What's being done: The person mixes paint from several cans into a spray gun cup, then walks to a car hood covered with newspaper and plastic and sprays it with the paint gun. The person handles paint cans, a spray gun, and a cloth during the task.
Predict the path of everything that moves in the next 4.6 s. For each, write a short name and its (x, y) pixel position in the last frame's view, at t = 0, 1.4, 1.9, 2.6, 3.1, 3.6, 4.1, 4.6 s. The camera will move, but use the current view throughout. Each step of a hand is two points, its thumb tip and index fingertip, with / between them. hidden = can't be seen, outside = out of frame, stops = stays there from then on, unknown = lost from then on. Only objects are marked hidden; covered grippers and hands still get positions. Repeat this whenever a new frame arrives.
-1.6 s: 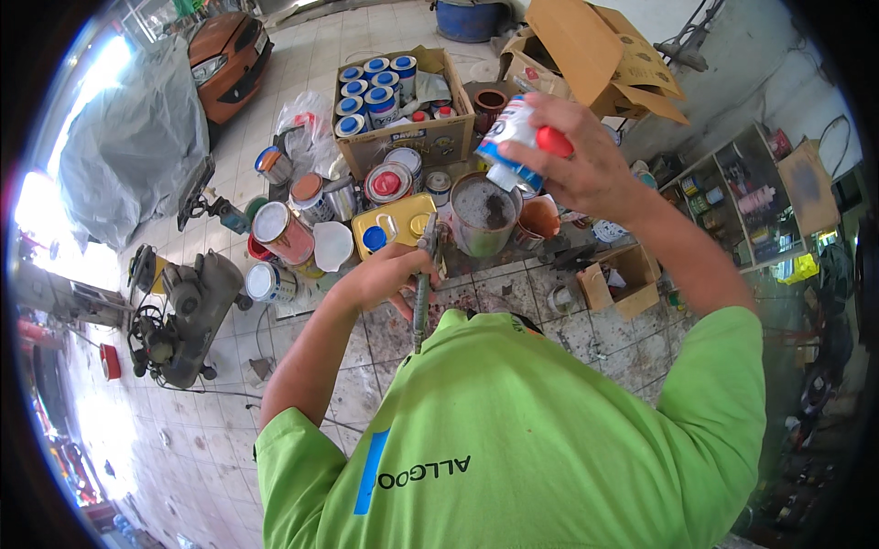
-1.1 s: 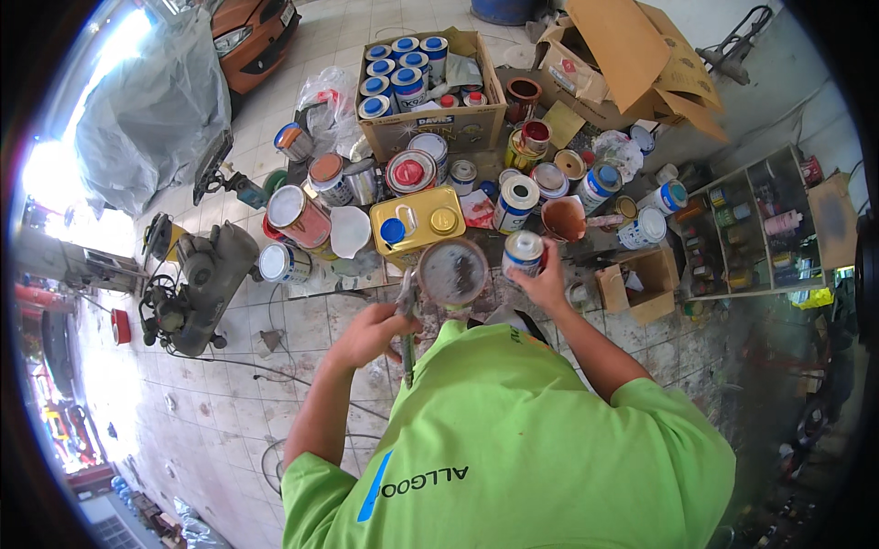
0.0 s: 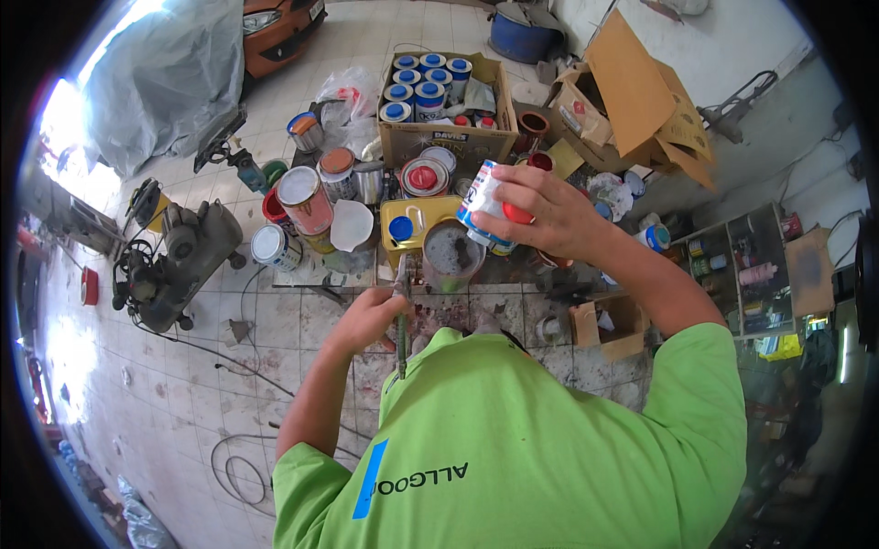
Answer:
metal spray gun with cup: (437, 266) (407, 293) (367, 336) (372, 321) (391, 304) (410, 317) (412, 311) (410, 304)
small white and blue can: (488, 203) (502, 267) (475, 259) stops
red screw cap: (518, 210) hidden hidden (479, 271) (495, 257) stops
small white and blue can: hidden hidden hidden (575, 196) (573, 195) (571, 194) (576, 177) (566, 190)
red screw cap: hidden hidden hidden (576, 193) (575, 192) (574, 192) (583, 171) (571, 186)
left hand: (405, 304)/(410, 319) (383, 333)/(391, 339) (369, 372)/(379, 370) (379, 354)/(388, 351) (401, 339)/(410, 335) (427, 350)/(434, 345) (429, 341)/(432, 341) (421, 339)/(429, 331)
right hand: (510, 218)/(479, 217) (491, 279)/(517, 254) (467, 281)/(484, 246) (464, 280)/(480, 263) (577, 183)/(570, 171) (580, 207)/(567, 182) (579, 185)/(575, 160) (567, 202)/(564, 173)

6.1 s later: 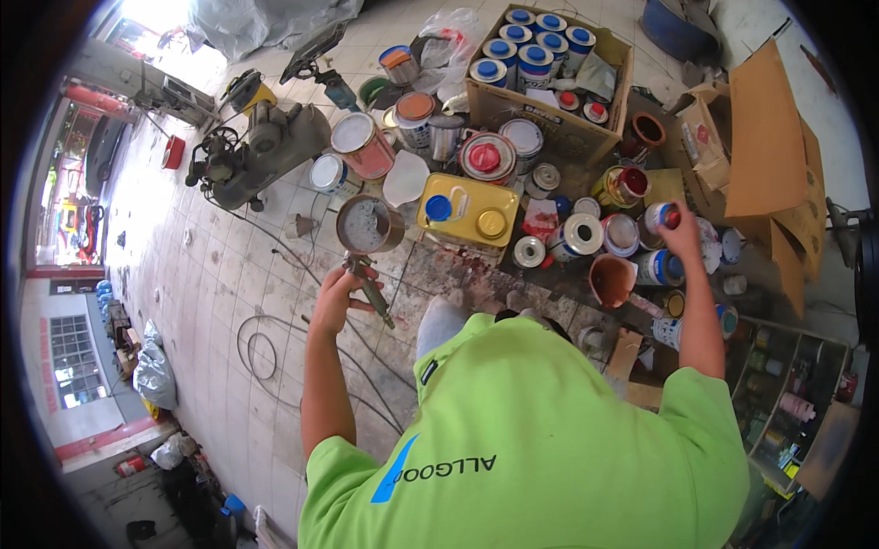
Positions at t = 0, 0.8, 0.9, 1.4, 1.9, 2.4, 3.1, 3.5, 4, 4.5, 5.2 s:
metal spray gun with cup: (367, 243) (398, 234) (393, 231) (368, 211) (365, 204) (364, 205) (362, 204) (345, 198) stops
small white and blue can: (661, 218) (563, 277) (545, 289) (470, 290) (446, 299) (436, 297) (422, 281) (381, 265) (353, 260) (364, 270) (353, 279)
red screw cap: (672, 217) (586, 293) (565, 305) (488, 300) (463, 309) (451, 305) (438, 288) (388, 260) hidden hidden (337, 268)
left hand: (358, 278)/(372, 273) (390, 259)/(397, 260) (390, 257)/(398, 257) (380, 234)/(386, 233) (384, 222)/(390, 223) (384, 221)/(391, 222) (378, 214)/(388, 221) (356, 241)/(360, 229) (341, 270)/(347, 252) (366, 257)/(357, 254) (338, 276)/(355, 257)
right hand: (660, 227)/(673, 200) (563, 304)/(592, 263) (544, 316)/(571, 274) (477, 320)/(488, 276) (453, 329)/(460, 287) (443, 326)/(447, 284) (429, 308)/(431, 266) (380, 293)/(401, 231) (349, 290)/(356, 231) (358, 286)/(365, 246) (347, 290)/(364, 258)

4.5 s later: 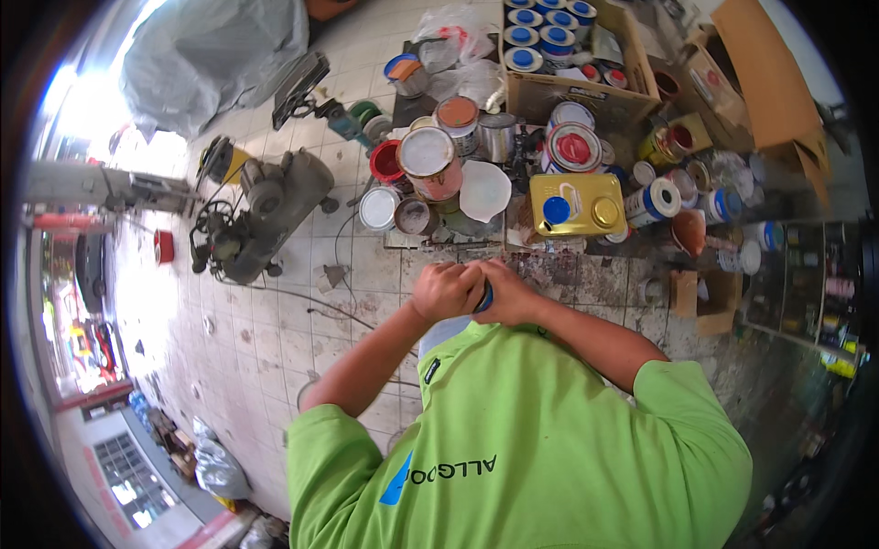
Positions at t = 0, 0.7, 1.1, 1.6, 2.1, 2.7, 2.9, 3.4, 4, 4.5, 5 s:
small white and blue can: (482, 295) (464, 309) (442, 288) (446, 250) (430, 243) (401, 277) (405, 284) (415, 304) (400, 318) (399, 325) (403, 317)
red screw cap: hidden (453, 303) (437, 282) (392, 236) (375, 272) hidden hidden hidden hidden (388, 307) (370, 296)
left hand: (482, 282)/(469, 281) (453, 312)/(465, 285) (438, 274)/(436, 266) (396, 240)/(398, 244) (379, 259)/(384, 258) (379, 291)/(384, 278) (387, 303)/(395, 287) (390, 311)/(406, 305) (384, 315)/(384, 302) (389, 319)/(388, 309) (374, 322)/(389, 317)
right hand: (475, 315)/(469, 270) (455, 323)/(469, 283) (436, 297)/(446, 263) (439, 265)/(450, 228) (420, 258)/(432, 217) (404, 296)/(409, 248) (405, 301)/(406, 254) (407, 322)/(418, 277) (401, 334)/(399, 292) (395, 341)/(399, 299) (400, 334)/(406, 289)

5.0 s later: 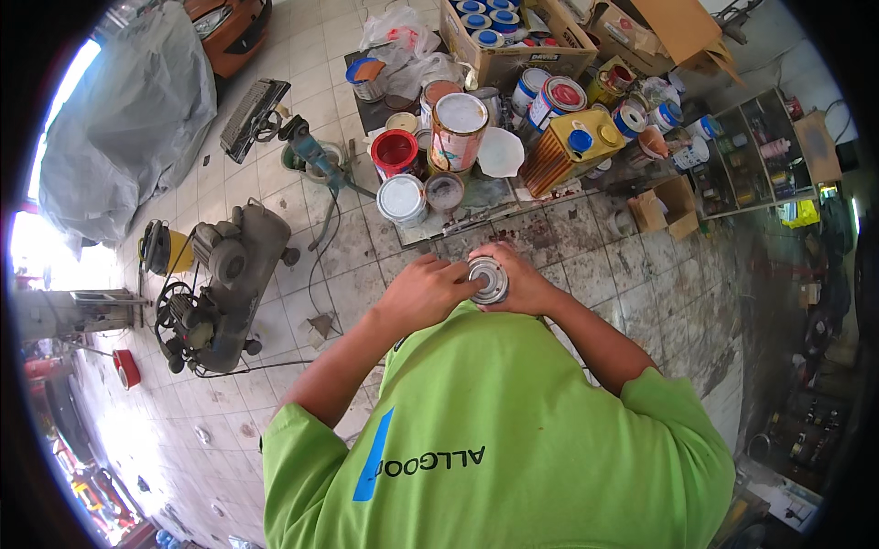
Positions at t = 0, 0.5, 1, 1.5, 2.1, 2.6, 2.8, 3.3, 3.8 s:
small white and blue can: (486, 281) (482, 286) (489, 221) (476, 190) (480, 217) (525, 255) (537, 250) (510, 201) (498, 192)
red screw cap: (433, 281) (406, 280) (381, 280) (403, 259) (435, 230) (521, 244) (540, 241) (515, 192) (503, 186)
left hand: (461, 297)/(478, 284) (466, 300)/(477, 289) (402, 272)/(394, 255) (367, 297)/(362, 285) (453, 241)/(435, 217) (522, 261)/(523, 232) (531, 254)/(537, 228) (494, 242)/(478, 210) (417, 287)/(416, 286)
right hand: (481, 307)/(474, 255) (476, 309)/(471, 259) (485, 243)/(490, 197) (486, 210)/(479, 164) (468, 239)/(485, 191) (507, 275)/(520, 225) (521, 273)/(527, 222) (499, 216)/(514, 181) (483, 198)/(511, 179)

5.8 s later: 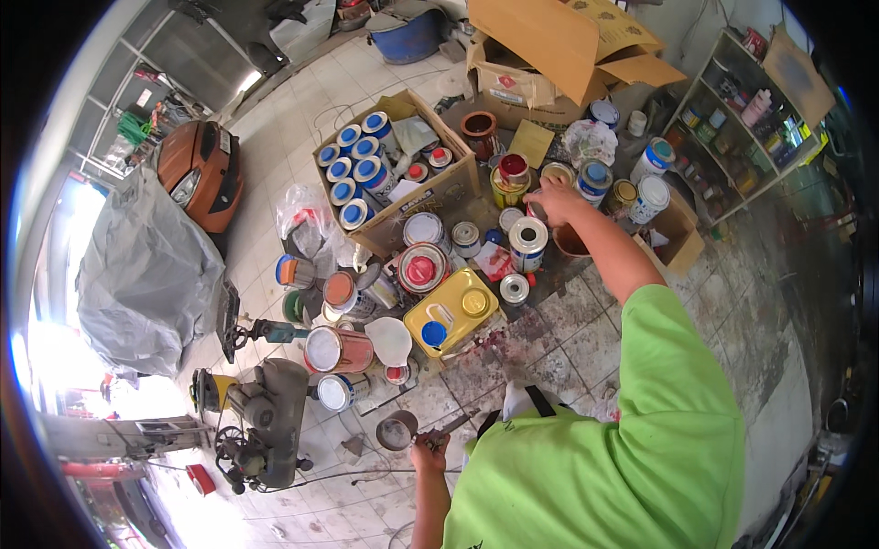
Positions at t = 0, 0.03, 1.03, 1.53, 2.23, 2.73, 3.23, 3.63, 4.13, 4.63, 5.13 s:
metal spray gun with cup: (409, 435) (410, 436) (455, 476) (499, 460) (551, 419) (505, 457) (448, 443) (412, 379) (439, 410) (394, 418) (360, 433)
round translucent spray cup lid: (541, 209) (540, 207) (441, 477) (481, 455) (540, 415) (479, 426) (457, 388) (469, 333) (517, 426) (473, 438) (412, 385)
white cloth rag: (342, 251) (342, 251) (342, 251) (342, 251) (342, 251) (342, 251) (342, 251) (342, 251) (350, 238) (326, 225) (282, 346)
left hand: (420, 433)/(422, 430) (423, 434)/(425, 431) (464, 445)/(471, 439) (485, 433)/(487, 430) (541, 403)/(547, 397) (503, 427)/(498, 426) (398, 467)/(381, 450) (251, 381)/(249, 368) (347, 268)/(354, 256) (313, 214)/(317, 216) (282, 378)/(291, 330)
right hand: (552, 216)/(526, 198) (553, 217)/(527, 197) (469, 474)/(443, 464) (497, 462)/(465, 450) (557, 417)/(525, 399) (536, 426)/(509, 429) (506, 398)/(496, 403) (500, 384)/(490, 385) (478, 460)/(471, 459) (435, 467)/(431, 465) (438, 450)/(436, 431)

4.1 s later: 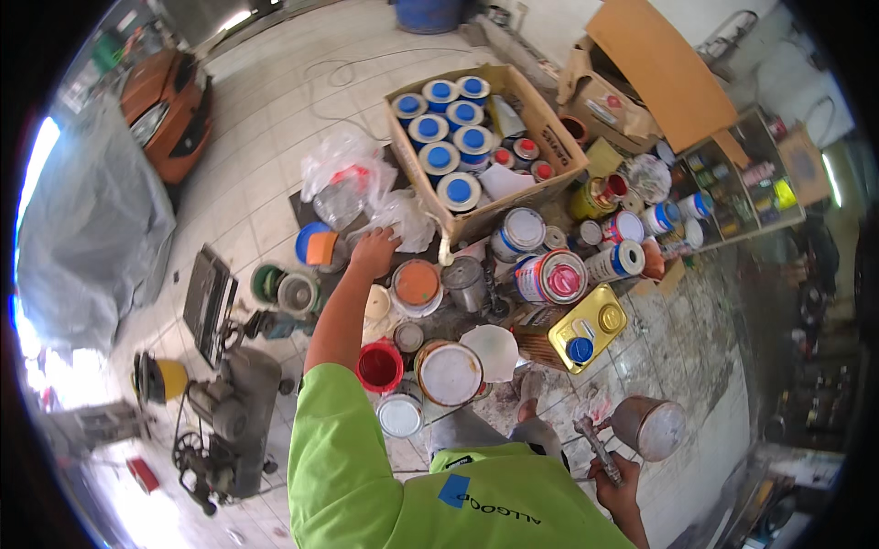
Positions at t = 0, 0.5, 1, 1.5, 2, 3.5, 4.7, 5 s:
metal spray gun with cup: (628, 431) (594, 449) (563, 415) (571, 489) (526, 538) outside outside outside
round translucent spray cup lid: (662, 431) (626, 449) (577, 391) hidden hidden hidden outside outside
white cloth rag: (400, 220) (391, 200) (585, 395) (595, 500) outside outside outside outside
left hand: (389, 257)/(398, 243) (376, 181)/(374, 184) (582, 452)/(587, 383) (598, 517)/(596, 498) outside outside outside outside
right hand: (597, 470)/(593, 470) (561, 487)/(559, 486) (566, 470)/(564, 451) (575, 502)/(564, 500) (536, 548)/(522, 546) outside outside outside

